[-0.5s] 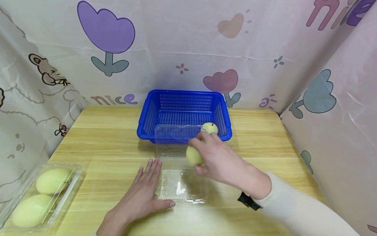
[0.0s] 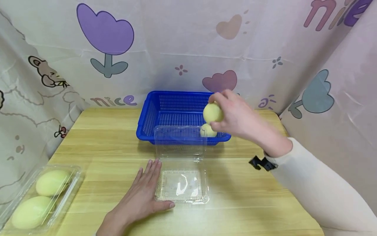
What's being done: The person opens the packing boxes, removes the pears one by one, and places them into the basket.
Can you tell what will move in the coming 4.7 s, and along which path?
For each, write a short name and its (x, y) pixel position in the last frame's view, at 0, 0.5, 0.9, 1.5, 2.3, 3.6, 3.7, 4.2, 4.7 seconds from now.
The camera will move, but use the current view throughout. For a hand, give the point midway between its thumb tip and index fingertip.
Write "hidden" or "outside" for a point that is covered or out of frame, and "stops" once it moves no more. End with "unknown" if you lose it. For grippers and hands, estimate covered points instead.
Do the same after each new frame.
yellow pear: (213, 114) (209, 101) (206, 104) (204, 113) (203, 119) (207, 118) stops
right hand: (208, 115) (204, 100) (200, 101) (197, 111) (197, 114) (206, 111) (207, 115) (203, 130) (204, 138)

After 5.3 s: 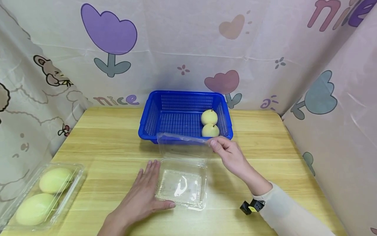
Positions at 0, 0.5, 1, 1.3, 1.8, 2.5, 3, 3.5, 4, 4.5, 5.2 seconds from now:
clear plastic clamshell box: (184, 170) (190, 170) (203, 171) (220, 172) (251, 169) (274, 160) (272, 156) (269, 157) (273, 154) (275, 150) (274, 144)
left hand: (162, 184) (167, 185) (172, 190) (172, 190) unknown
right hand: (205, 145) (209, 153) (219, 162) (234, 160) (261, 151) (290, 143) (286, 143) (247, 171) (256, 167) (262, 163) (263, 155)

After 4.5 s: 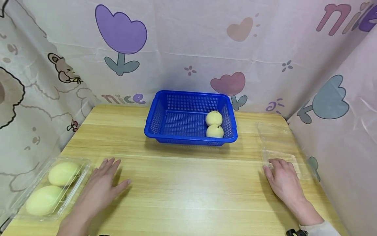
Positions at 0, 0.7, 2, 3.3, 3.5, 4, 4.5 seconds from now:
clear plastic clamshell box: (279, 153) (279, 147) stops
clear plastic clamshell box: (54, 188) (54, 188) (88, 175) (168, 174) (176, 176) (187, 177) (185, 176)
yellow pear: (44, 200) (44, 200) (72, 187) (154, 174) (162, 173) (174, 170) (175, 172)
yellow pear: (64, 174) (64, 174) (102, 162) (180, 170) (188, 172) (199, 172) (198, 175)
left hand: (119, 171) (97, 164) (103, 164) (180, 181) (188, 185) (192, 179) (161, 171)
right hand: (266, 166) (267, 158) (234, 162) (215, 169) (212, 171) (206, 168) (206, 167)

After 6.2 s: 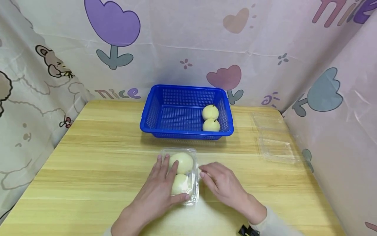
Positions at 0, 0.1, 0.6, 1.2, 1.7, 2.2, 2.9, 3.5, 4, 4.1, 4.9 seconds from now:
clear plastic clamshell box: (180, 176) (181, 178) (182, 178) (178, 173) (179, 172) (175, 171) (170, 168) (169, 167) stops
yellow pear: (182, 163) (185, 164) (184, 165) (189, 170) (188, 175) (186, 174) (181, 172) stops
yellow pear: (181, 186) (182, 187) (185, 190) (170, 179) (166, 172) (164, 172) (159, 167) (158, 165) stops
left hand: (178, 181) (181, 183) (190, 194) (174, 182) (163, 174) (148, 183) (154, 187) (172, 190) (172, 187) (172, 187) (175, 190)
right hand: (195, 174) (194, 166) (187, 160) (197, 179) (187, 184) (184, 182) (179, 182) (178, 180) (179, 179) (184, 174) (190, 176)

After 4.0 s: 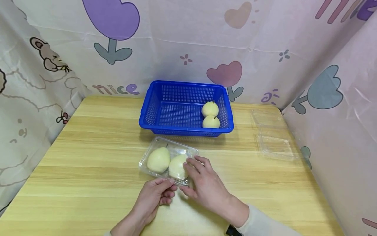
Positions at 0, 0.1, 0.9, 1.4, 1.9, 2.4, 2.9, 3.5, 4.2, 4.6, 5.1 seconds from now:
clear plastic clamshell box: (168, 162) (168, 162) (170, 162) (169, 162) (168, 162) (169, 163) (172, 160) (176, 153) (177, 153) (172, 154) (171, 154)
yellow pear: (158, 160) (158, 160) (159, 159) (159, 160) (159, 162) (160, 162) (161, 169) stops
left hand: (172, 184) (172, 184) (175, 187) (174, 185) (175, 185) (177, 186) (180, 192) (179, 197) (154, 158) (157, 168) (152, 172)
right hand: (179, 176) (184, 172) (189, 174) (188, 171) (189, 168) (190, 168) (196, 150) (200, 148) (196, 157) (191, 157) (191, 157)

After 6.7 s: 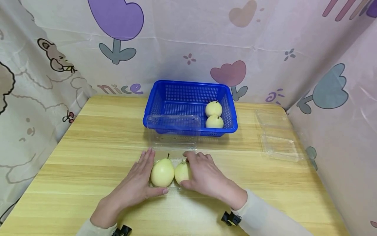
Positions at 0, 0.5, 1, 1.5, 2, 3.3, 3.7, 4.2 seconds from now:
yellow pear: (184, 173) (184, 174) (184, 167) (192, 154) (208, 119) (194, 113) (194, 120) (195, 121)
right hand: (178, 173) (178, 175) (177, 169) (186, 155) (203, 120) (188, 114) (188, 119) (188, 120)

